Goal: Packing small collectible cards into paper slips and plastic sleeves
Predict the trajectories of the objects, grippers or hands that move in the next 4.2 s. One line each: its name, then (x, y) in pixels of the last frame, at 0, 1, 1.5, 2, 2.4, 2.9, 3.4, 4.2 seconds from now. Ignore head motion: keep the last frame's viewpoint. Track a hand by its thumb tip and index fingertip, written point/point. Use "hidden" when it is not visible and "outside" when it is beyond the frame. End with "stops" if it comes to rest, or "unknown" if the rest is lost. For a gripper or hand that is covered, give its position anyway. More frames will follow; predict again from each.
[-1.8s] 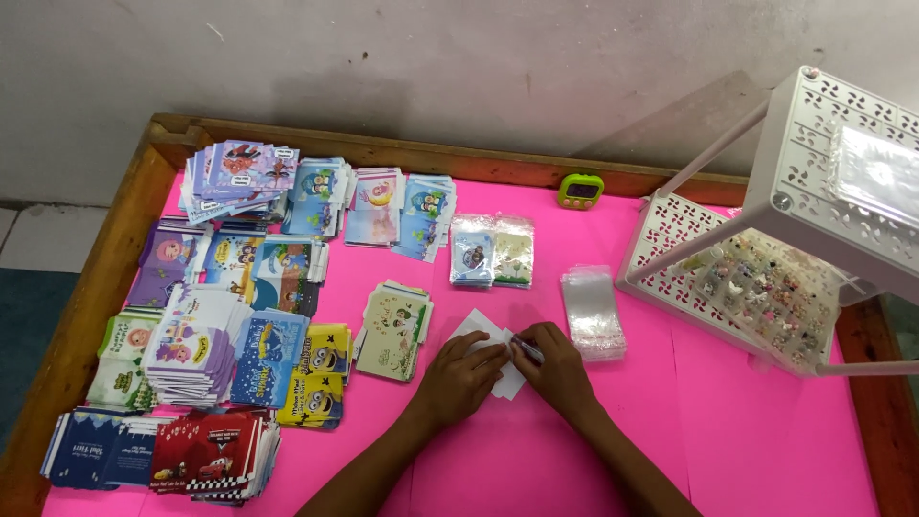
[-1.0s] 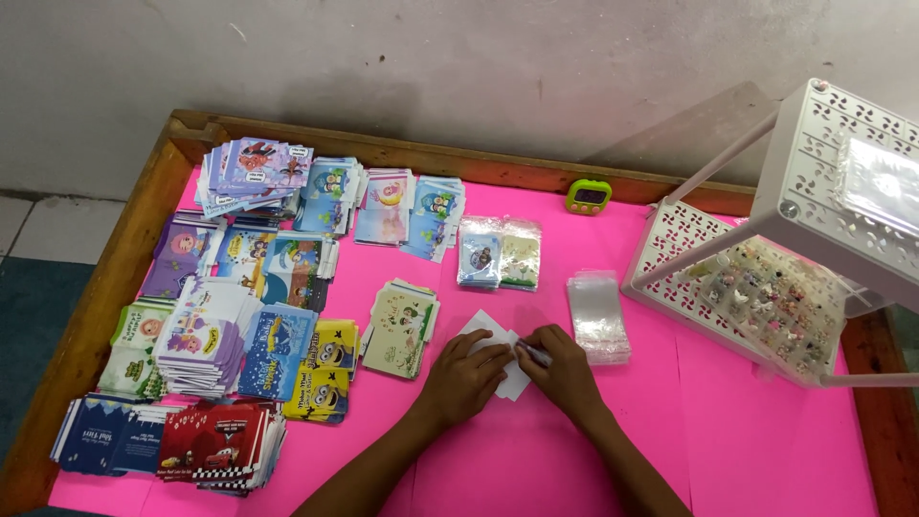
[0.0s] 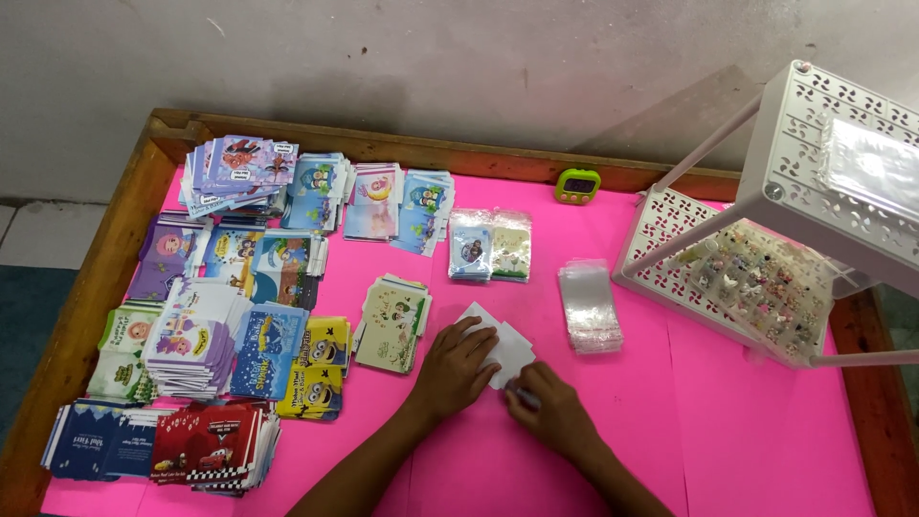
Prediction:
small purple pen-like tool: (526, 396) (519, 334) (537, 368) (540, 375) (528, 348) (520, 340) (534, 373) (534, 366)
right hand: (512, 398)/(518, 389) (507, 333)/(514, 329) (527, 367)/(534, 361) (528, 376)/(536, 368) (517, 350)/(525, 343) (508, 343)/(516, 334) (526, 371)/(532, 366) (523, 367)/(528, 360)

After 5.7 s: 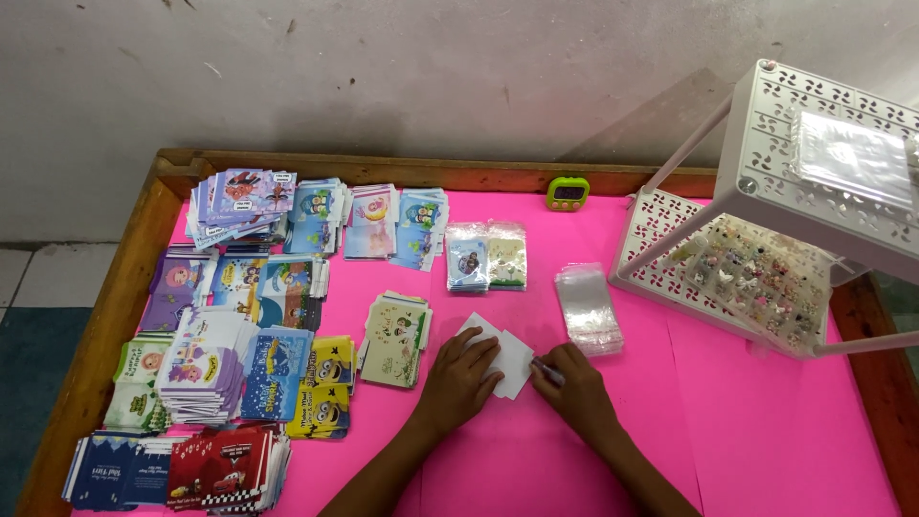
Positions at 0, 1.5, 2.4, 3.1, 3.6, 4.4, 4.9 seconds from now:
small purple pen-like tool: (550, 373) (540, 366) (540, 371) (519, 340) (532, 387) (533, 355) (524, 349)
right hand: (537, 372)/(542, 364) (530, 365)/(537, 358) (523, 370)/(533, 365) (505, 338)/(514, 334) (521, 387)/(527, 376) (519, 358)/(527, 349) (511, 350)/(521, 341)

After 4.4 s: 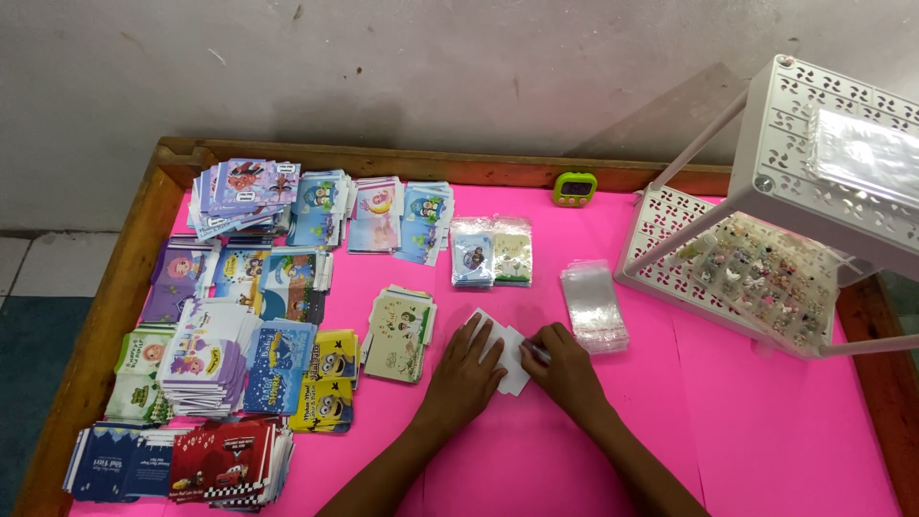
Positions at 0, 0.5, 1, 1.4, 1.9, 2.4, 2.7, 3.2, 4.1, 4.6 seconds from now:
small purple pen-like tool: (538, 352) (529, 345) (546, 378) (551, 369) (533, 354) (528, 341) (533, 350) (539, 388) (526, 337) (527, 341)
right hand: (524, 355)/(533, 346) (516, 347)/(526, 338) (535, 378)/(541, 369) (533, 367)/(545, 362) (520, 351)/(530, 347) (515, 341)/(524, 335) (517, 349)/(526, 342) (523, 390)/(533, 383) (515, 337)/(523, 332) (516, 342)/(524, 334)

